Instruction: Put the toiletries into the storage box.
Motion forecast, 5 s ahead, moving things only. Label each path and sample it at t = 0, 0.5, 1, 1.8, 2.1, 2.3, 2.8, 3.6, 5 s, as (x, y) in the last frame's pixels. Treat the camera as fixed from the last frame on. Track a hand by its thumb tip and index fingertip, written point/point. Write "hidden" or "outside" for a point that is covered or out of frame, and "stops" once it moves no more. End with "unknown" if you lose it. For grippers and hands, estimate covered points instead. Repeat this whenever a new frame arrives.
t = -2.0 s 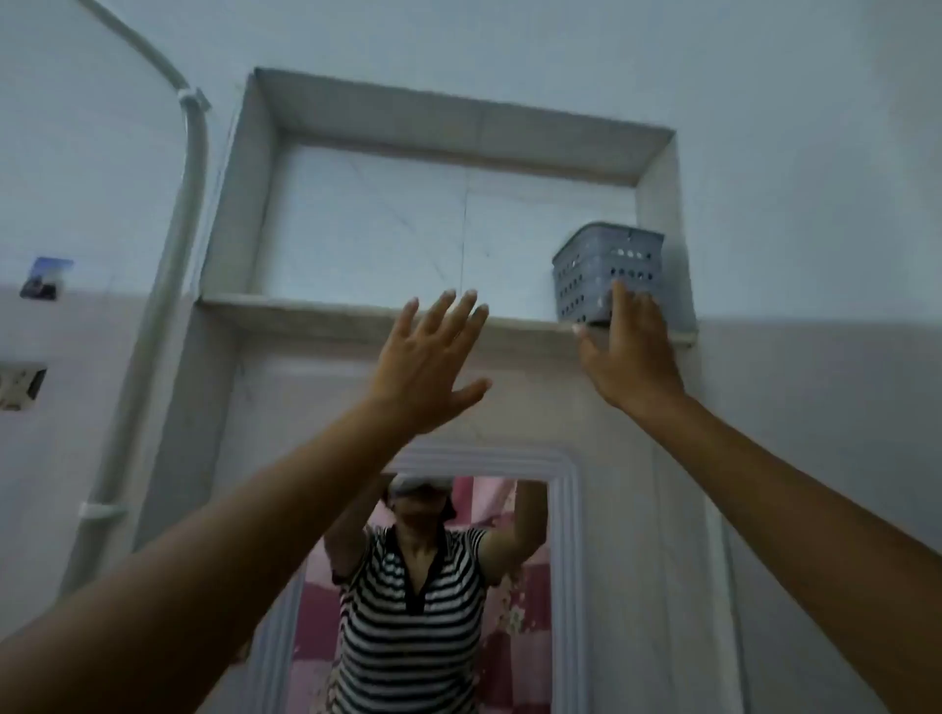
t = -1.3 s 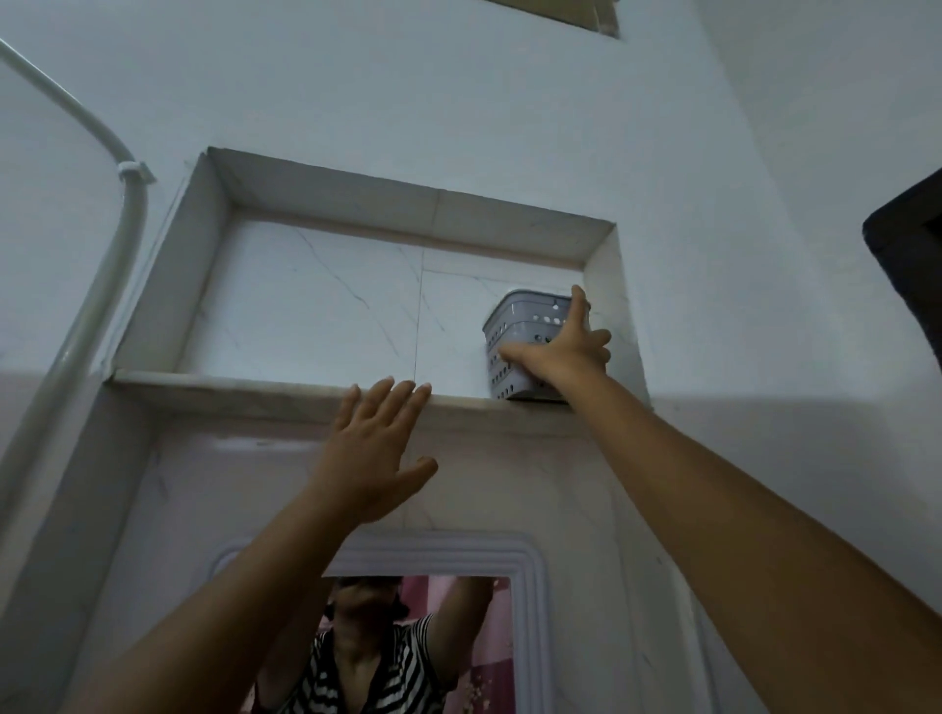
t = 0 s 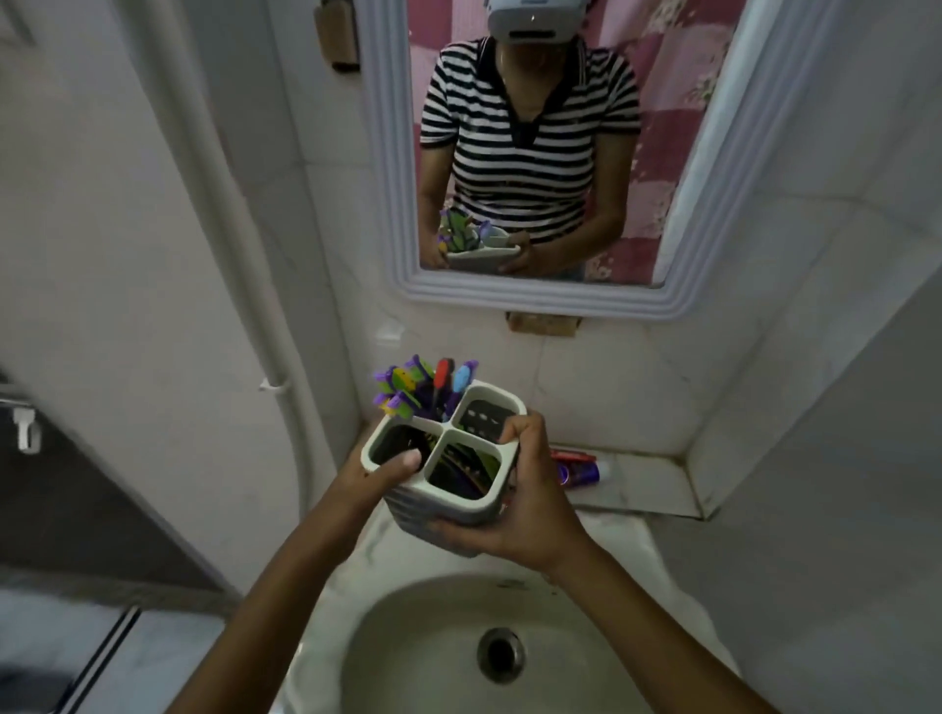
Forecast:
gray perforated storage box: (446, 461) (568, 397) (646, 504) (649, 527) (638, 533) (629, 536) stops
purple and red toothpaste tube: (580, 474) (565, 470) (556, 468) (569, 408) (623, 444) (607, 481) (602, 507) stops
large red toothpaste tube: hidden hidden (548, 414) (548, 414) (548, 414) (548, 414) (517, 421) (485, 429) (685, 507)
left hand: (433, 459)/(431, 417) (525, 382)/(531, 354) (553, 473)/(556, 463) (540, 419)/(548, 402) (591, 441)/(600, 428) (582, 466)/(579, 453) (527, 437)/(532, 427) (508, 448)/(505, 439) (498, 474)/(500, 460)
right hand: (431, 519)/(499, 442) (544, 432)/(620, 396) (599, 538)/(671, 523) (594, 548)/(698, 533) (579, 557)/(684, 529) (572, 565)/(673, 536) (573, 567)/(676, 533) (569, 567)/(669, 530) (572, 567)/(682, 530)

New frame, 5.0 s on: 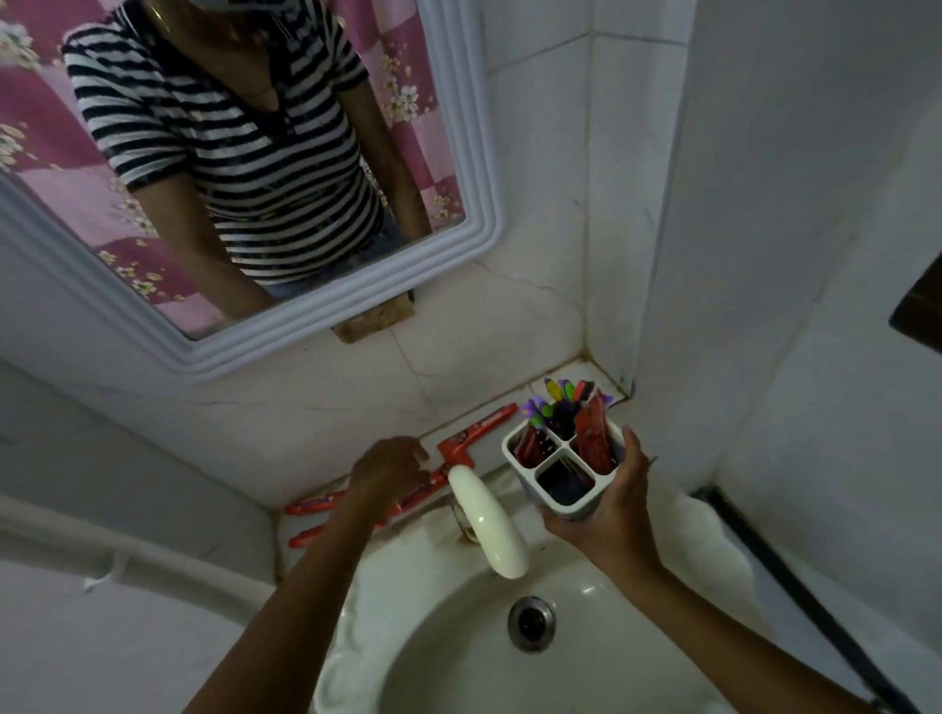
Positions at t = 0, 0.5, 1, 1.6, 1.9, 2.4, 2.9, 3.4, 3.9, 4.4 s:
large red toothpaste tube: (592, 431) (591, 434) (592, 431) (606, 432) (601, 435) (597, 435) (589, 417) stops
small red toothpaste tube: (422, 489) (435, 394) (562, 478) (570, 489) (562, 487) (557, 479) stops
small red toothpaste tube: (478, 428) (478, 428) (487, 424) (494, 421) (469, 410) (578, 399) (586, 441) stops
small red toothpaste tube: (309, 536) (309, 536) (309, 536) (309, 536) (309, 536) (309, 536) (309, 536) (370, 470) (542, 469) (568, 479)
small red toothpaste tube: (316, 502) (316, 502) (316, 502) (316, 502) (316, 502) (316, 502) (316, 502) (316, 502) (316, 502) (337, 498)
left hand: (430, 479)/(425, 462) (450, 418)/(440, 388) (535, 428)/(537, 400) (468, 449)/(464, 437) (433, 412)/(439, 405) (545, 381)/(551, 366) (400, 462)/(399, 450) (384, 479)/(378, 464) (534, 444)/(533, 407) (336, 526)/(348, 498)

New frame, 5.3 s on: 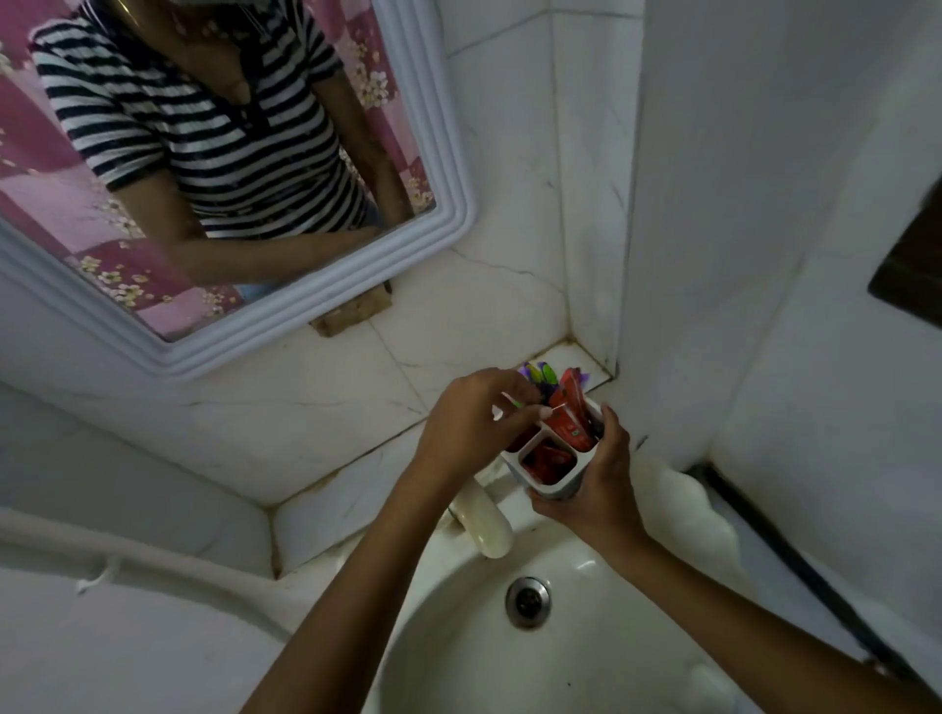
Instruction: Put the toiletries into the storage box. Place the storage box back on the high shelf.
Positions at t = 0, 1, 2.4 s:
gray perforated storage box: (553, 449) (538, 405) hidden
large red toothpaste tube: (573, 395) (573, 348) hidden
left hand: (550, 408)/(539, 401) (481, 327)/(463, 305) unknown
right hand: (522, 499)/(593, 405) (512, 446)/(573, 338) unknown

